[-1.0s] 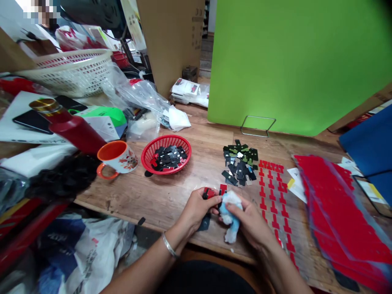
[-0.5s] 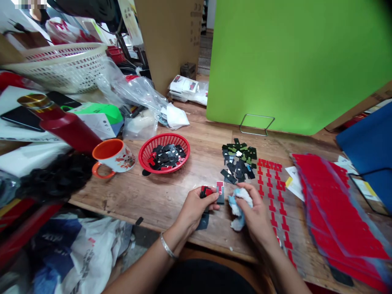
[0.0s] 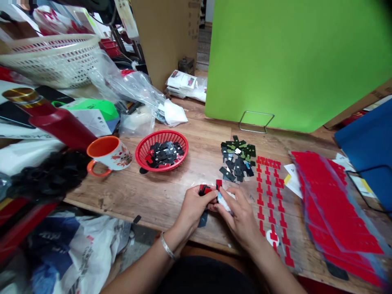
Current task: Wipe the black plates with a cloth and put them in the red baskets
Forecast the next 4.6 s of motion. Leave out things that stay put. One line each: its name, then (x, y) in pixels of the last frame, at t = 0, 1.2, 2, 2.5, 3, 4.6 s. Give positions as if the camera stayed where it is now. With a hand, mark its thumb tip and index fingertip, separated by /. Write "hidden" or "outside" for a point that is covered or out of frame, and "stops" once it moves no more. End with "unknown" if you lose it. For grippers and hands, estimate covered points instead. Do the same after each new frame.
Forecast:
blue and white cloth: (225, 201) (240, 208) (242, 212) (292, 175) hidden (245, 186)
red plastic basket: hidden hidden (358, 138) (358, 138) hidden (211, 139)
bunch of black plates with red tabs: (211, 189) (212, 194) (217, 192) (219, 186) (215, 186) (208, 141)
left hand: (221, 192)/(217, 192) (218, 187)/(215, 192) (224, 187)/(221, 193) (230, 179)/(227, 182) (219, 173)/(220, 178) (185, 118)/(184, 117)
right hand: (221, 206)/(218, 189) (233, 200)/(232, 201) (237, 211)/(234, 212) (285, 175)/(284, 174) unknown

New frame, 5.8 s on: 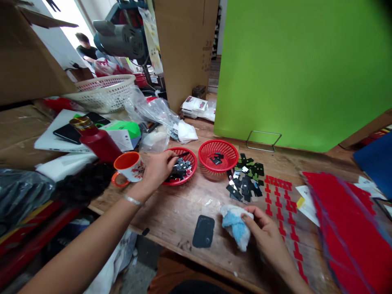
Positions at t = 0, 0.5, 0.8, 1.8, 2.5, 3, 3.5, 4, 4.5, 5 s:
blue and white cloth: (236, 225) (230, 210) (241, 213) (240, 221) (248, 219) (239, 229) (230, 209) (234, 220) (232, 231) (233, 231)
small black plate: (182, 155) (208, 186) (229, 211) (225, 218) (217, 157) hidden hidden hidden hidden hidden
small black plate: hidden hidden hidden hidden hidden hidden (214, 201) (226, 223) (226, 203) hidden
left hand: (180, 160)/(179, 160) (233, 222)/(233, 215) (232, 221)/(228, 213) (219, 212)/(217, 210) (212, 159)/(213, 154) (188, 166)/(187, 164) (218, 195)/(212, 194) (232, 222)/(231, 218) (229, 207)/(225, 205) (205, 144)/(203, 143)
right hand: (244, 214)/(241, 213) (231, 212)/(229, 198) (247, 199)/(244, 196) (240, 209)/(229, 209) (260, 204)/(249, 205) (244, 209)/(240, 212) (237, 209)/(232, 195) (232, 207)/(229, 210) (228, 217)/(227, 223) (233, 220)/(231, 227)

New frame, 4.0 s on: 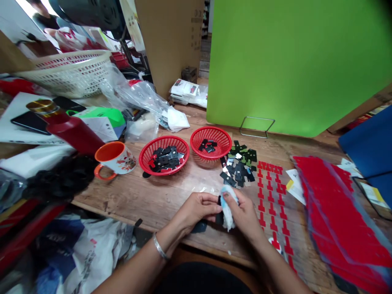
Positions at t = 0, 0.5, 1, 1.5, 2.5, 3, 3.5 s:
blue and white cloth: (228, 206) (225, 216) (227, 216) (222, 217) (222, 218) (221, 216) (222, 215)
small black plate: (219, 209) (219, 191) hidden hidden hidden hidden hidden
left hand: (225, 208)/(224, 204) (222, 194)/(219, 192) (196, 130)/(195, 130) (172, 153)/(177, 152) (166, 151)/(167, 149) (216, 146)/(215, 145) (220, 135)/(218, 139)
right hand: (226, 194)/(223, 197) (221, 204)/(220, 209) (227, 206)/(225, 212) (221, 210)/(222, 218) stops

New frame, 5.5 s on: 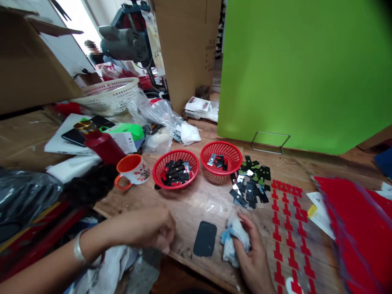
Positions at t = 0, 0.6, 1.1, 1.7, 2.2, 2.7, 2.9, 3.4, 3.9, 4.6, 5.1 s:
blue and white cloth: (235, 239) (232, 243) (239, 235) (246, 232) (240, 240) (248, 244) (241, 250) (240, 252) (241, 251) (229, 229) (231, 241)
small black plate: hidden hidden (212, 207) (232, 228) (231, 221) hidden hidden hidden hidden hidden hidden
small black plate: hidden hidden hidden hidden hidden hidden hidden hidden (173, 157) (229, 209) (229, 212)
left hand: (169, 250)/(170, 246) (178, 165)/(174, 170) (216, 214)/(215, 206) (238, 243)/(234, 234) (233, 232)/(226, 219) (192, 167)/(194, 165) (187, 176)/(187, 174) (189, 177)/(190, 173) (175, 153)/(173, 154) (233, 212)/(232, 210) (229, 209)/(231, 209)
right hand: (237, 237)/(239, 218) (233, 238)/(232, 225) (241, 230)/(241, 219) (248, 214)/(245, 214) (237, 228)/(238, 232) (244, 229)/(247, 211) (240, 231)/(238, 220) (238, 231)/(236, 221) (242, 227)/(236, 218) (230, 221)/(226, 213) (232, 228)/(226, 223)

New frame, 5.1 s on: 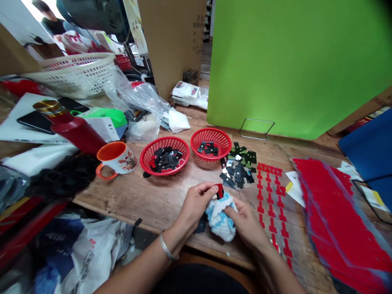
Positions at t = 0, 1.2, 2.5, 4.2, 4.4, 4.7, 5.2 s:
blue and white cloth: (222, 216) (222, 220) (237, 213) (229, 213) (228, 214) (223, 207) (232, 204)
small black plate: hidden (172, 143) (223, 215) hidden hidden hidden hidden
small black plate: hidden hidden hidden hidden (162, 144) (203, 187) (219, 202)
left hand: (220, 189)/(222, 189) (176, 147)/(171, 148) (223, 216)/(227, 209) (169, 156)/(165, 154) (169, 146)/(165, 144) (205, 179)/(202, 178) (222, 196)/(219, 197)
right hand: (223, 205)/(217, 202) (222, 208)/(224, 200) (235, 201)/(230, 195) (232, 200)/(228, 196) (232, 201)/(229, 194) (225, 200)/(223, 191) (233, 195)/(226, 189)

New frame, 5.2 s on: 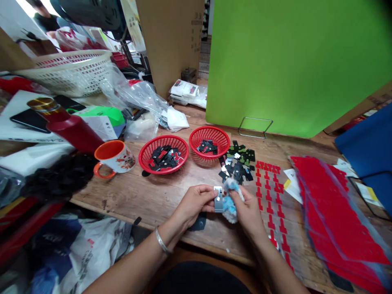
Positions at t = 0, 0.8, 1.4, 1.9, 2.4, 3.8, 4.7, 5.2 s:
blue and white cloth: (231, 202) (231, 209) (231, 213) (229, 212) (228, 213) (233, 207) (236, 207) (233, 213)
left hand: (221, 194)/(218, 194) (227, 208)/(220, 206) (221, 209)/(221, 210) (181, 144)/(181, 143) (171, 154)/(175, 151) (224, 209)/(219, 203) (201, 150)/(200, 143) (167, 158)/(164, 156)
right hand: (232, 193)/(225, 187) (229, 196)/(229, 201) (232, 192)/(229, 197) (232, 196)/(228, 197) (229, 198)/(225, 198) (231, 186)/(229, 186) (242, 189)/(238, 197) (235, 197)/(232, 204)

